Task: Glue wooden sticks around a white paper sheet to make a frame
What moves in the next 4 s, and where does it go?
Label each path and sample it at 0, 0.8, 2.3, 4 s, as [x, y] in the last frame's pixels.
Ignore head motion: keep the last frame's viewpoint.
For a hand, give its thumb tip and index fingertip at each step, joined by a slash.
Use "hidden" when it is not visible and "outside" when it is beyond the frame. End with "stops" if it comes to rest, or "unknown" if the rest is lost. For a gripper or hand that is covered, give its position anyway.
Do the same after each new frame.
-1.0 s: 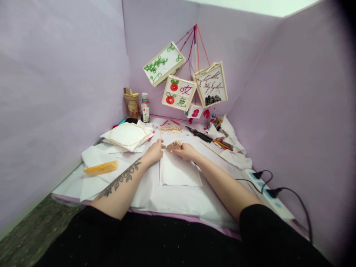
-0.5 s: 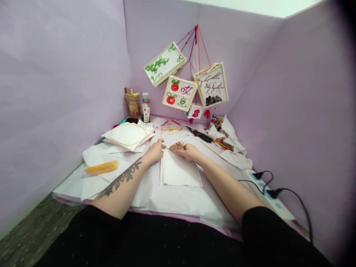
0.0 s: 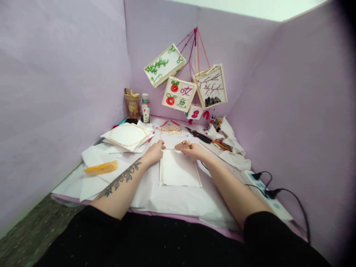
beige hot glue gun: [184, 146] [186, 147] [192, 147] [205, 146]
right hand: [181, 150]/[183, 152] [184, 151]/[186, 153] [190, 152]/[193, 154] [202, 149]/[204, 150]

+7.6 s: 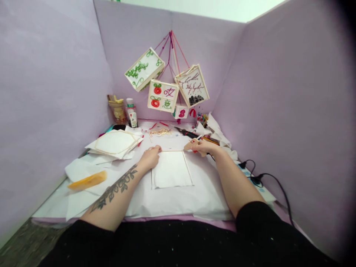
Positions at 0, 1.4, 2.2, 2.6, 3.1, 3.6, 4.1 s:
beige hot glue gun: [193, 145] [189, 146] [182, 146] [180, 147] [178, 146] stops
right hand: [191, 149]/[193, 150] [187, 151]/[190, 152] [180, 152]/[183, 151] [178, 152]/[180, 153] [175, 151]/[178, 152] stops

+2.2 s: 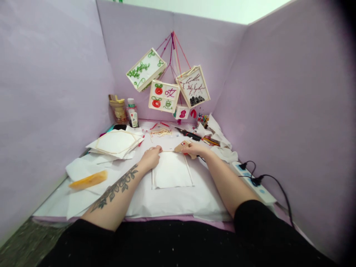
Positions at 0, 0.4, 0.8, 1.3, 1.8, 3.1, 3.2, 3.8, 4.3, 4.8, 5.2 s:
beige hot glue gun: [183, 147] [180, 147] [178, 146] [177, 146] [177, 147] [194, 145] [194, 146] [194, 145] [193, 140] [188, 150] [171, 146]
right hand: [181, 152]/[184, 152] [178, 152]/[181, 153] [176, 151]/[179, 153] [176, 152]/[178, 154] [175, 152]/[178, 153] [193, 150]/[195, 150] [193, 150]/[194, 150] [193, 151]/[195, 151] [189, 142]/[190, 143] [183, 153]/[185, 153] [168, 152]/[171, 153]

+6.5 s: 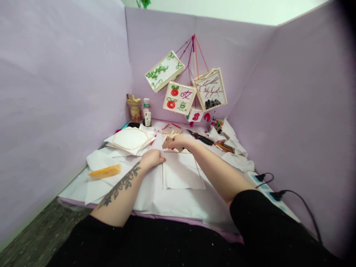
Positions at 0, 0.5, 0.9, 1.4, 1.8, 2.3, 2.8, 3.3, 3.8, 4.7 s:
left hand: [165, 160]/[160, 161] [165, 160]/[160, 160] [165, 160]/[160, 157] [165, 160]/[160, 153] stops

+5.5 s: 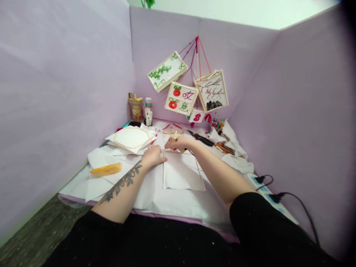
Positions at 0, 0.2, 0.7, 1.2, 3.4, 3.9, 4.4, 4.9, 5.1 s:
beige hot glue gun: [171, 143] [171, 144] [171, 144] [171, 144] [213, 149] [214, 152] [215, 155] stops
white paper sheet edged with wooden sticks: [184, 172] [184, 172] [184, 172] [184, 172] [184, 172] [184, 172] [183, 168] [191, 162] [193, 160]
left hand: [167, 160]/[161, 153] [167, 160]/[161, 153] [167, 160]/[161, 153] [167, 160]/[161, 153] [166, 157]/[163, 153] [166, 156]/[165, 153] [165, 157]/[164, 150] [172, 152]/[165, 148] [178, 155]/[176, 151]
right hand: [171, 149]/[173, 148] [170, 150]/[173, 148] [171, 150]/[174, 149] [171, 151]/[173, 149] [208, 150]/[205, 148] [204, 155]/[204, 157] [197, 158]/[198, 160] [201, 148]/[202, 143] [206, 143]/[205, 138]

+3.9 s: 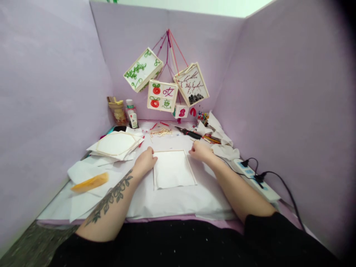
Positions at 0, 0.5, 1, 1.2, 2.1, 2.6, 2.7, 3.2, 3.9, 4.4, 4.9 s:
white paper sheet edged with wooden sticks: [174, 169] [173, 167] [179, 160] [179, 158] [174, 153] [170, 164] stops
thin wooden stick: hidden hidden hidden hidden hidden hidden hidden hidden hidden [209, 139] [197, 126]
left hand: [155, 158]/[154, 154] [154, 158]/[153, 152] [160, 153]/[154, 149] [166, 155]/[164, 151] [154, 142]/[153, 139] [154, 157]/[152, 155] [154, 156]/[151, 155] [155, 168]/[153, 165] [150, 154]/[151, 155] [151, 155]/[152, 157] [152, 161]/[151, 161]
right hand: [192, 151]/[193, 151] [186, 154]/[187, 156] [187, 144]/[187, 139] [190, 139]/[189, 134] [194, 136]/[195, 137] [182, 151]/[183, 147] [181, 150]/[183, 146] [186, 160]/[186, 160] [209, 147]/[208, 147] [207, 148]/[208, 149] [198, 136]/[198, 139]

